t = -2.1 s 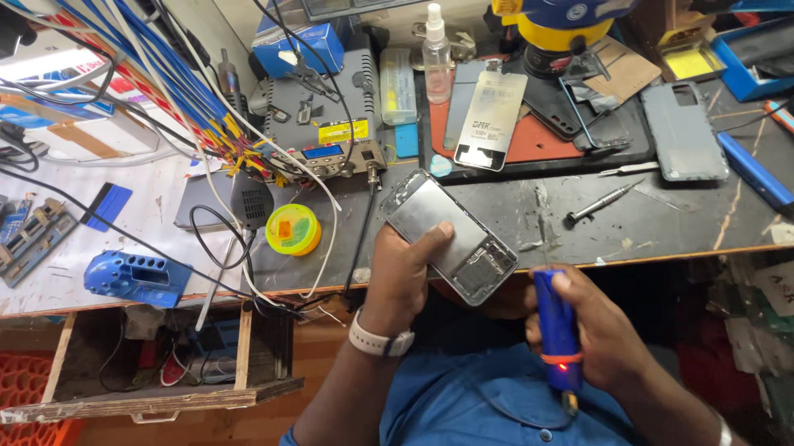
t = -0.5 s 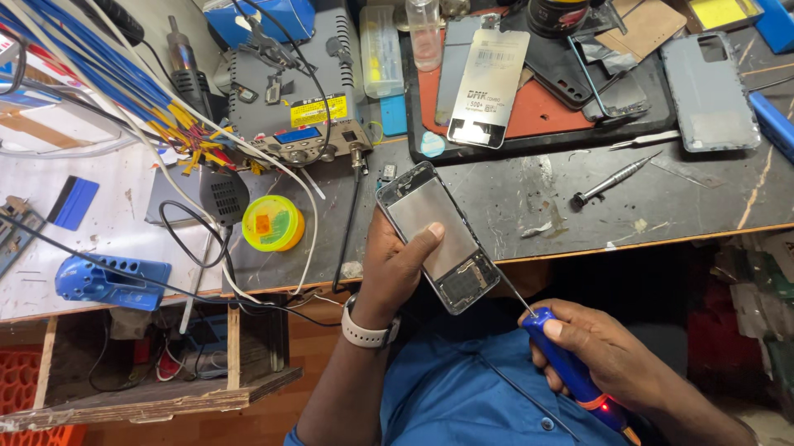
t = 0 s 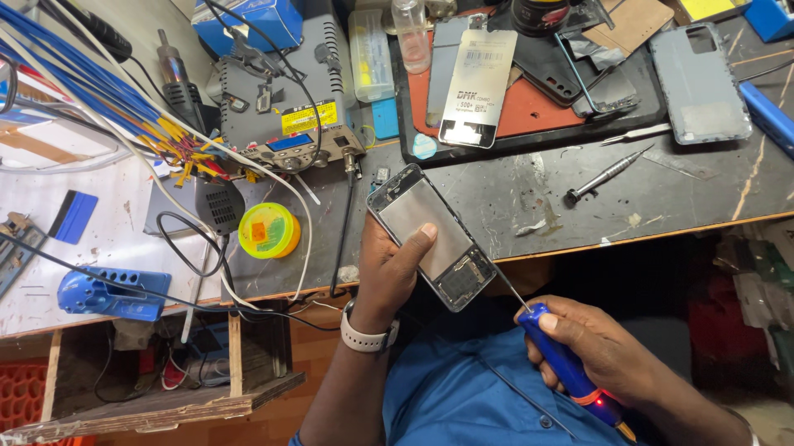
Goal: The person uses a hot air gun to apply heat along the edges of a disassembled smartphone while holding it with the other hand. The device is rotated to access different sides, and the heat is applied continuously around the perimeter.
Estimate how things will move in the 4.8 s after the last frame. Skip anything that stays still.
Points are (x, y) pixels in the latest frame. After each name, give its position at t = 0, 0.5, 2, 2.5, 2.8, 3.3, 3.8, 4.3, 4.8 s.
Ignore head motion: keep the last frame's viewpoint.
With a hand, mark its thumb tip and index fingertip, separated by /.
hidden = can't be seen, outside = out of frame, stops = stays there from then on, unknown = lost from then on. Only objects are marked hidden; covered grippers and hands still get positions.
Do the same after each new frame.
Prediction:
disassembled smartphone frame: (432, 238) (432, 238) (430, 240) (432, 242) (430, 242) (432, 246) (433, 250) (440, 247) (454, 257)
left hand: (429, 230)/(415, 197) (427, 229)/(416, 195) (422, 232)/(411, 194) (423, 232)/(414, 192) (421, 236)/(414, 193) (426, 235)/(417, 194) (426, 241)/(420, 196) (436, 238)/(426, 199) (458, 251)/(456, 211)
right hand: (539, 315)/(523, 323) (537, 315)/(515, 321) (542, 315)/(511, 324) (543, 316)/(510, 319) (545, 304)/(514, 315) (559, 324)/(527, 318) (545, 318)/(519, 322) (549, 319)/(513, 316) (549, 310)/(506, 316)

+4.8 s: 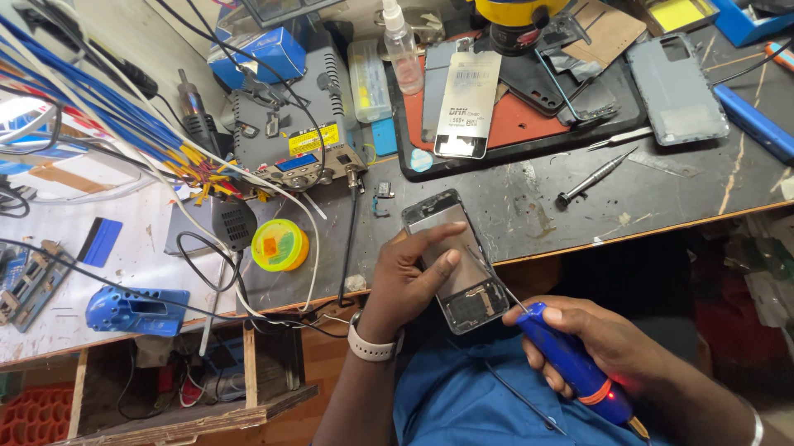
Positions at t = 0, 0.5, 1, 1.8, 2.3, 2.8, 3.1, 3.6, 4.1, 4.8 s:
disassembled smartphone frame: (454, 261) (460, 274) (456, 260) (455, 277) (456, 277) (453, 280) (458, 282) (459, 281) (456, 279) (449, 282)
blue corded tool with thin metal tip: (569, 361) (572, 367) (591, 364) (557, 343) (552, 338) (559, 347) (552, 344) (545, 342) (541, 340) (533, 339)
left hand: (458, 256)/(454, 219) (454, 264)/(460, 256) (448, 238)/(450, 237) (457, 260)/(456, 254) (454, 259)/(454, 253) (453, 259)/(455, 252) (458, 259)/(459, 252) (457, 257)/(459, 250) (455, 255)/(456, 249) (446, 256)/(451, 249)
right hand: (549, 309)/(509, 319) (543, 316)/(501, 330) (575, 314)/(524, 316) (541, 292)/(510, 301) (541, 285)/(511, 297) (542, 295)/(510, 307) (534, 288)/(508, 305) (532, 287)/(503, 304) (529, 285)/(501, 301) (522, 286)/(494, 300)

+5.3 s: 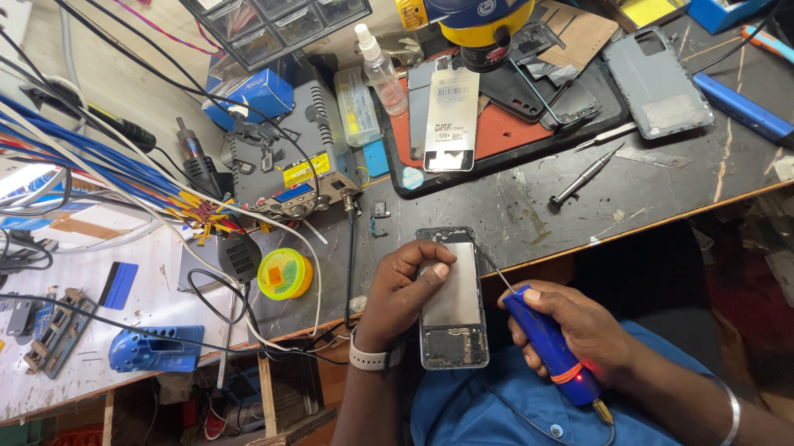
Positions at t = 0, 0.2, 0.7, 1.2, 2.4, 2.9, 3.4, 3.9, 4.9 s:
disassembled smartphone frame: (450, 297) (448, 300) (445, 302) (447, 302) (446, 303) (443, 305) (439, 313) (435, 319) (461, 339)
blue corded tool with thin metal tip: (547, 342) (550, 343) (549, 342) (549, 341) (557, 348) (561, 348) (567, 349) (581, 348) (618, 328)
left hand: (444, 270)/(450, 262) (441, 271)/(449, 263) (440, 271)/(448, 264) (442, 272)/(450, 265) (440, 272)/(449, 267) (439, 279)/(425, 214) (440, 284)/(444, 232) (437, 289)/(450, 239) (458, 307)/(460, 261)
right hand: (531, 291)/(505, 306) (534, 292)/(505, 307) (531, 295)/(506, 308) (530, 292)/(507, 308) (530, 293)/(513, 316) (530, 297)/(515, 319) (535, 299)/(521, 321) (549, 306)/(526, 319) (590, 294)/(555, 281)

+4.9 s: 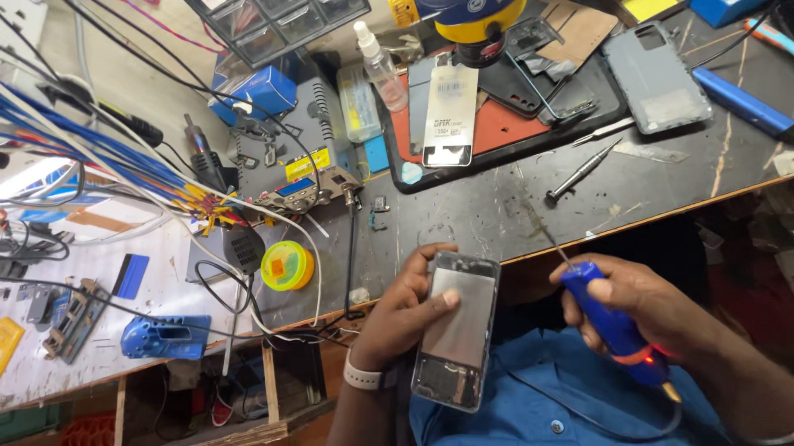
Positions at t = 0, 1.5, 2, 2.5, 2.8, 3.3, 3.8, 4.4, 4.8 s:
disassembled smartphone frame: (457, 331) (414, 221) (415, 224) (419, 227) (422, 227) (423, 228) (423, 230) (422, 235) (427, 241)
blue corded tool with thin metal tip: (612, 321) (547, 325) (541, 324) (538, 320) (538, 317) (538, 315) (538, 317) (551, 323) (573, 328)
left hand: (454, 300)/(457, 254) (424, 224)/(409, 184) (423, 228)/(412, 188) (427, 234)/(422, 189) (429, 235)/(423, 190) (428, 236)/(427, 190) (427, 238)/(429, 192) (418, 241)/(431, 197) (418, 245)/(437, 205)
right hand: (584, 287)/(551, 275) (533, 279)/(513, 288) (531, 278)/(509, 285) (529, 274)/(507, 284) (529, 271)/(507, 281) (530, 268)/(506, 281) (531, 271)/(509, 285) (538, 280)/(512, 289) (547, 284)/(529, 289)

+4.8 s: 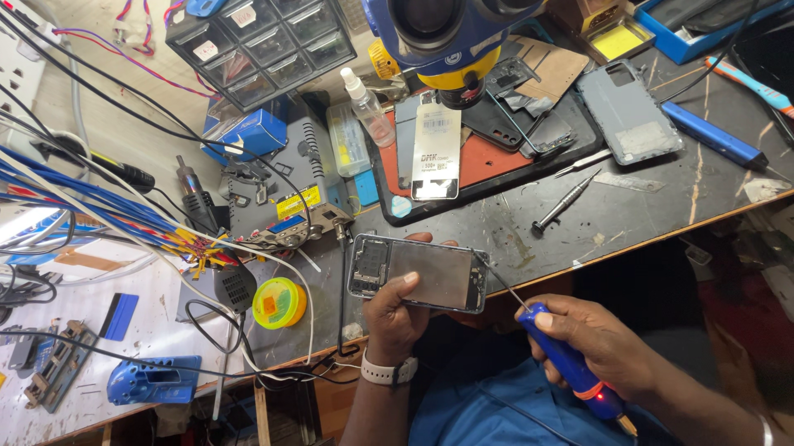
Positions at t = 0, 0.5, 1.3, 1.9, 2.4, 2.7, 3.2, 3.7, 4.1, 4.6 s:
blue corded tool with thin metal tip: (567, 358) (603, 357) (605, 347) (570, 369) (540, 358) (535, 357) (528, 355) (523, 354) stops
left hand: (409, 279)/(427, 237) (410, 282)/(437, 245) (405, 284)/(437, 248) (410, 273)/(414, 232) (424, 280)/(421, 237) stops
right hand: (539, 314)/(522, 318) (552, 322)/(544, 319) (561, 332)/(547, 320) (551, 320)/(524, 316) (525, 308)/(510, 333) (520, 305)/(509, 336) (516, 305)/(503, 332) (515, 302)/(500, 332) (513, 305)/(489, 327) (512, 303)/(493, 329)

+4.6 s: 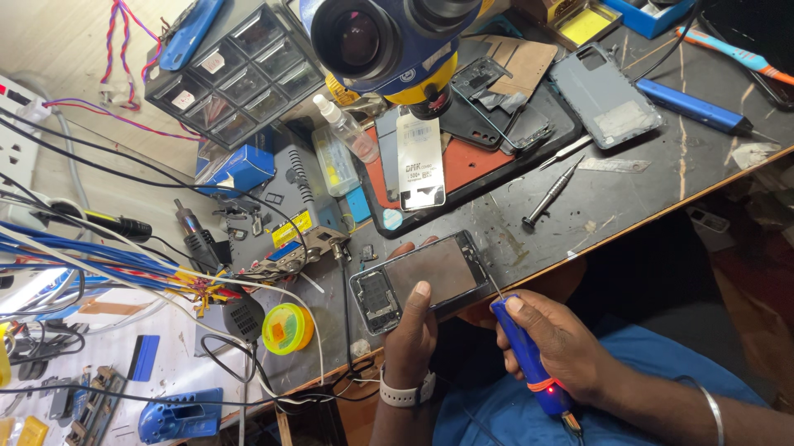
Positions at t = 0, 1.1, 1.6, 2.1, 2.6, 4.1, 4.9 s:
blue corded tool with thin metal tip: (526, 351) (528, 350) (527, 349) (522, 349) (520, 350) (550, 352) (546, 356)
right hand: (514, 300)/(500, 327) (520, 299)/(501, 328) (523, 298)/(494, 316) (521, 299)/(492, 317) (519, 302)/(492, 320) (543, 310)/(510, 315) (524, 308)/(506, 330)

